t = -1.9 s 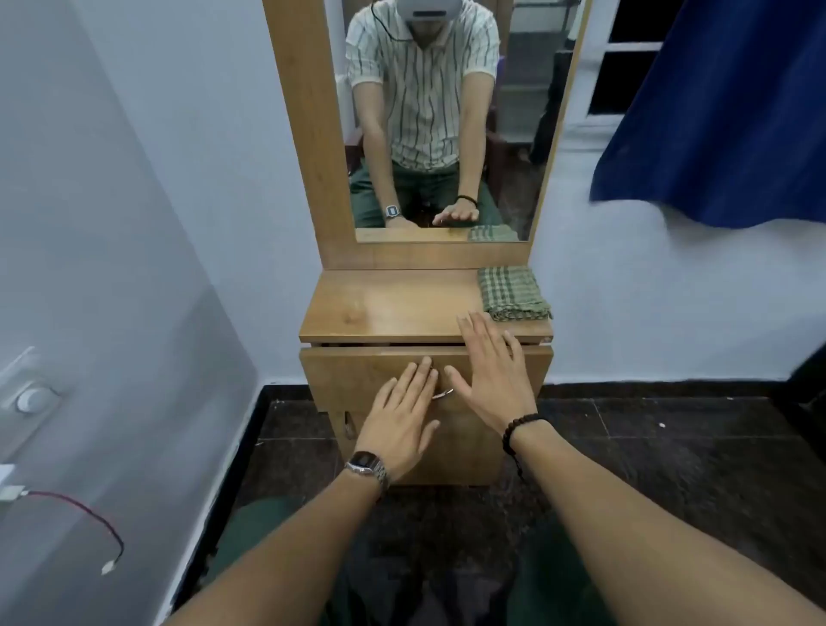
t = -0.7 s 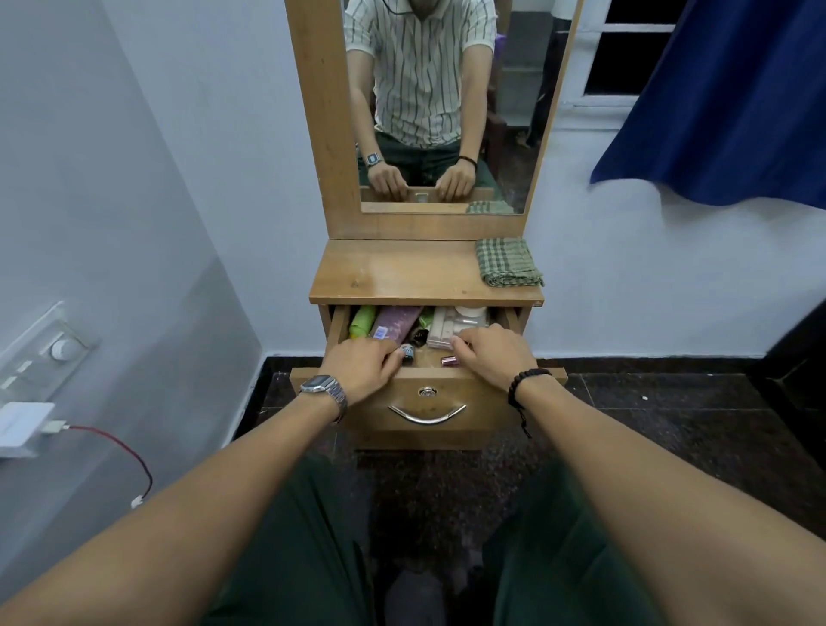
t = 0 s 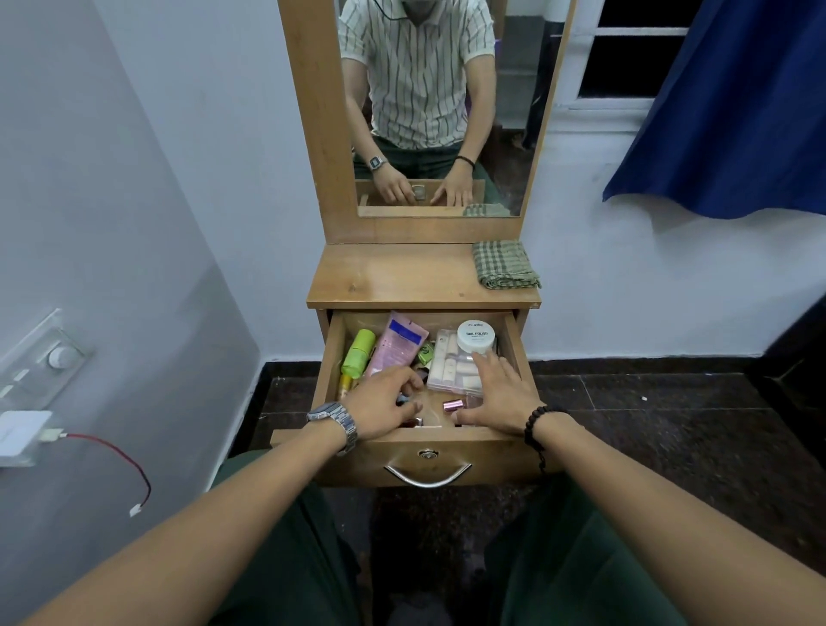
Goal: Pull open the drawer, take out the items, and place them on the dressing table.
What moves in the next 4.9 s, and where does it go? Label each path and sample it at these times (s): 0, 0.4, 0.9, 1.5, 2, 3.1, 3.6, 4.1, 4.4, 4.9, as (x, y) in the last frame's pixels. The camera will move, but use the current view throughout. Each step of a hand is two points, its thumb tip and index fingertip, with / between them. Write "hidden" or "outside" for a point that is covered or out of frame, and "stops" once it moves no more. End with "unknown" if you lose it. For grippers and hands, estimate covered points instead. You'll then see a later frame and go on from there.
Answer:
clear plastic case: (452, 364) (452, 364) (458, 374) (447, 356) (370, 272) (344, 252) stops
round white jar: (475, 337) (475, 337) (475, 337) (475, 337) (475, 337) (475, 337) (475, 337) (474, 353) (460, 345) (371, 267)
left hand: (421, 401)/(423, 381) (429, 418)/(425, 385) (452, 385)/(444, 369) (430, 370)/(430, 359) (361, 313)/(359, 289) (327, 278)/(331, 265) (329, 280)/(321, 250) (397, 313)/(406, 286) (411, 339)/(421, 320) (362, 279)/(358, 270)
right hand: (450, 416)/(474, 348) (450, 427)/(480, 356) (461, 416)/(481, 361) (460, 387)/(466, 358) (391, 315)/(394, 273) (344, 283)/(357, 255) (413, 288)/(404, 272) (492, 366)/(469, 338) (455, 370)/(458, 336) (374, 299)/(383, 263)

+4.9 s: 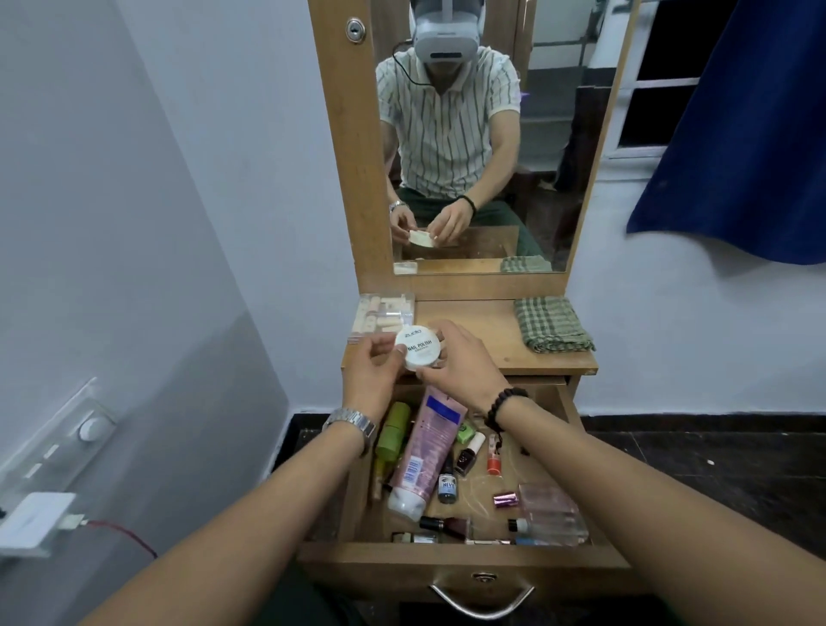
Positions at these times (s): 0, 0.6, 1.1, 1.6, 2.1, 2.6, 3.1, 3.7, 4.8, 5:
round white jar: (417, 346) (391, 318) stops
pink Vaseline lotion tube: (427, 452) (427, 452) (427, 452) (427, 452) (428, 453) (430, 412) (361, 283) (360, 243) (369, 249) (369, 249)
left hand: (401, 346)/(397, 337) (381, 321)/(376, 308) (383, 319)/(379, 307) (374, 321)/(369, 305) (436, 432)/(423, 423) (419, 397)/(420, 375) (383, 310)/(362, 265) (374, 266)/(356, 236) (379, 338)/(380, 324) (396, 375)/(399, 359)
right hand: (414, 369)/(424, 329) (399, 338)/(402, 306) (406, 342)/(400, 311) (418, 337)/(420, 304) (460, 436)/(462, 424) (430, 400)/(430, 399) (365, 309)/(364, 280) (416, 348)/(410, 324) (466, 427)/(452, 414) (464, 420)/(441, 400)

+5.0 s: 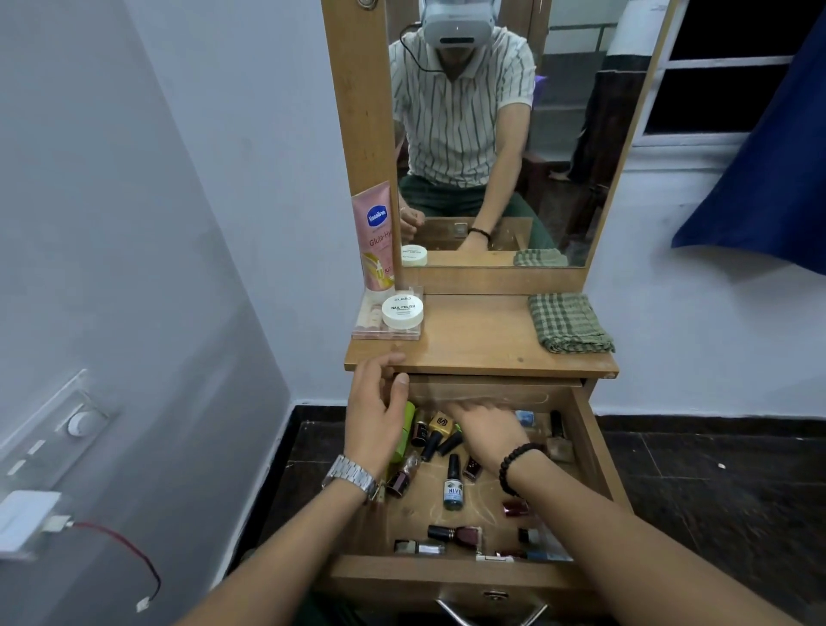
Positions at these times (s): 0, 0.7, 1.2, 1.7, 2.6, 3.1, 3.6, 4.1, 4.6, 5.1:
green nail polish bottle: (456, 438) (462, 419) (450, 298) (431, 291) stops
yellow nail polish bottle: (439, 428) (439, 428) (439, 428) (439, 428) (437, 433) (446, 426) (462, 301) (447, 290) stops
left hand: (402, 375)/(406, 357) (411, 406)/(422, 389) (415, 421)/(407, 359) (416, 421)/(407, 357) (406, 424)/(405, 358) (403, 423)/(405, 358) (400, 427)/(406, 359) (400, 427)/(407, 360) (399, 424)/(405, 358) (392, 429)/(414, 415)
right hand: (472, 422)/(448, 399) (457, 421)/(446, 403) (448, 297)/(448, 287) (429, 288)/(431, 276) (456, 423)/(431, 413) (458, 435)/(440, 410) (455, 320)/(460, 293) (443, 307)/(445, 288) (474, 302)/(472, 284) (507, 415)/(486, 412)

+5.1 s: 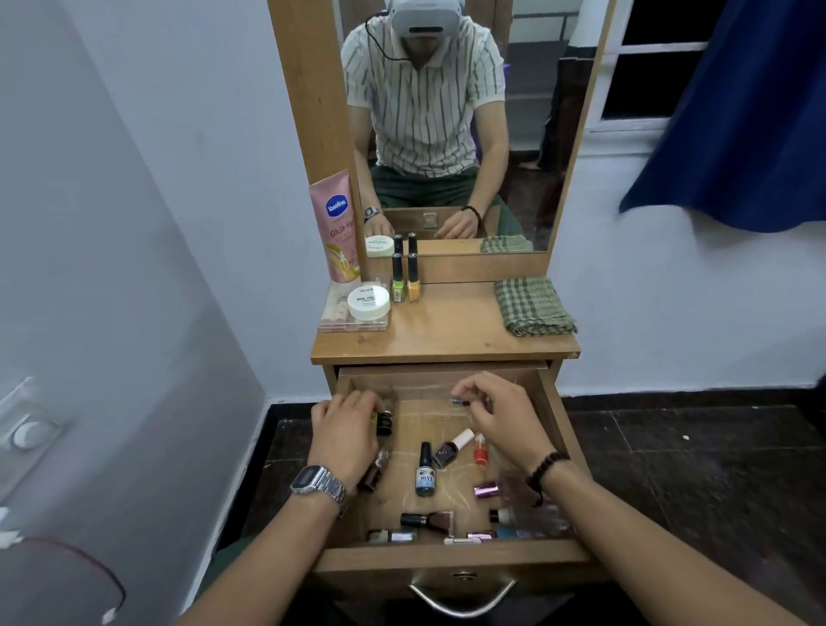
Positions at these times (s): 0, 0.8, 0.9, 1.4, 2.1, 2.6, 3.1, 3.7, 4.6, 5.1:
dark red nail polish with black cap: (429, 521) (429, 521) (429, 521) (432, 507) (431, 276) (434, 285) stops
dark nail polish with light blue label: (425, 472) (425, 472) (425, 472) (425, 472) (425, 472) (425, 472) (434, 451) (408, 281) (398, 299) (398, 299)
dark nail polish with white cap: (452, 449) (452, 449) (452, 449) (452, 449) (452, 449) (452, 449) (452, 449) (452, 449) (452, 453) (444, 407)
left hand: (362, 421)/(384, 405) (366, 423)/(391, 410) (367, 422)/(390, 411) (366, 427)/(391, 416) (372, 420)/(387, 396) (397, 428)/(403, 410) (440, 458)/(430, 445) (416, 281)/(414, 268) (434, 337)/(445, 324) (446, 410)/(442, 399)
right hand: (475, 399)/(454, 398) (459, 463)/(451, 467) (442, 493)/(443, 487) (439, 507)/(438, 499) (430, 282)/(433, 273) (467, 299)/(463, 295) (461, 405)/(448, 399) (462, 400)/(449, 394) (453, 459)/(450, 445) (440, 414)/(441, 402)

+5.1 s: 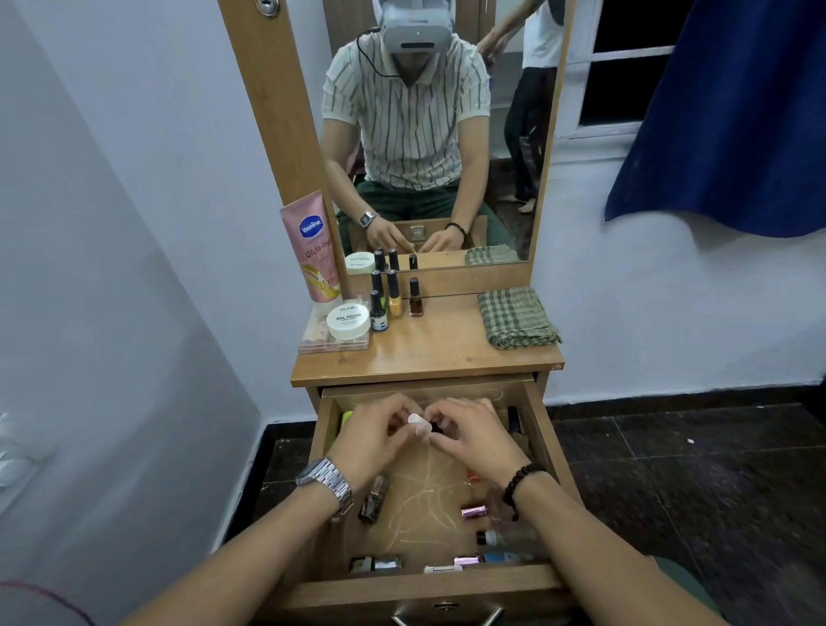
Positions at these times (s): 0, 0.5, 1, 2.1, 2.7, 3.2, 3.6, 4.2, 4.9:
dark nail polish with white cap: (425, 426) (442, 288) (433, 295) (426, 295) stops
orange and pink lip balm: (472, 475) (472, 475) (472, 475) (452, 434) (451, 280) (445, 288) stops
left hand: (427, 429)/(423, 418) (448, 272)/(439, 266) (445, 275)/(435, 271) (417, 411)/(431, 405) (397, 419)/(398, 359) (397, 419)/(398, 356) (389, 417)/(397, 355) stops
right hand: (422, 433)/(423, 421) (418, 425)/(427, 392) (420, 424)/(425, 402) (454, 441)/(452, 424) (449, 276)/(455, 271) (438, 302)/(449, 284) (440, 384)/(450, 388) (507, 427)/(501, 408) (514, 437)/(511, 421)

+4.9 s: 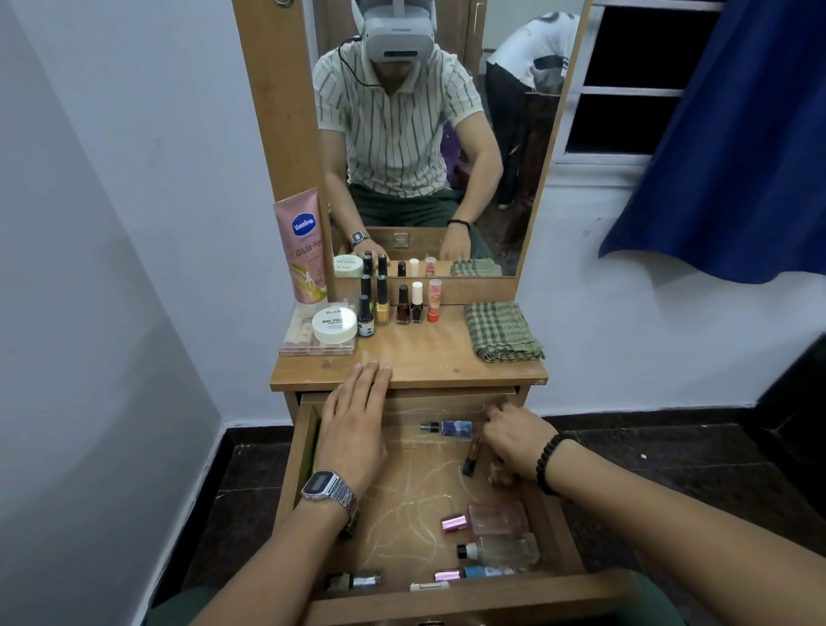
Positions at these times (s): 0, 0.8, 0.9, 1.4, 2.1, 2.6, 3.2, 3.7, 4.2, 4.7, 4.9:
beige nail polish with black cap: (498, 439) (390, 322) (388, 323) stops
small lipstick with black base: (471, 459) (471, 459) (471, 459) (471, 459) (463, 462) (455, 325) (446, 302) stops
small blue spray bottle: (449, 428) (449, 428) (449, 428) (449, 428) (449, 428) (449, 428) (449, 428) (449, 428) (436, 429) (438, 450) (442, 407)
right hand: (497, 450)/(494, 433) (384, 298)/(393, 301) (381, 301)/(388, 304) (379, 283)/(392, 286) (466, 449)/(461, 445) (459, 320)/(457, 316) (454, 286)/(445, 271) (454, 285)/(453, 264) (442, 443)/(433, 423) (449, 441)/(436, 434) (443, 416)/(432, 405)

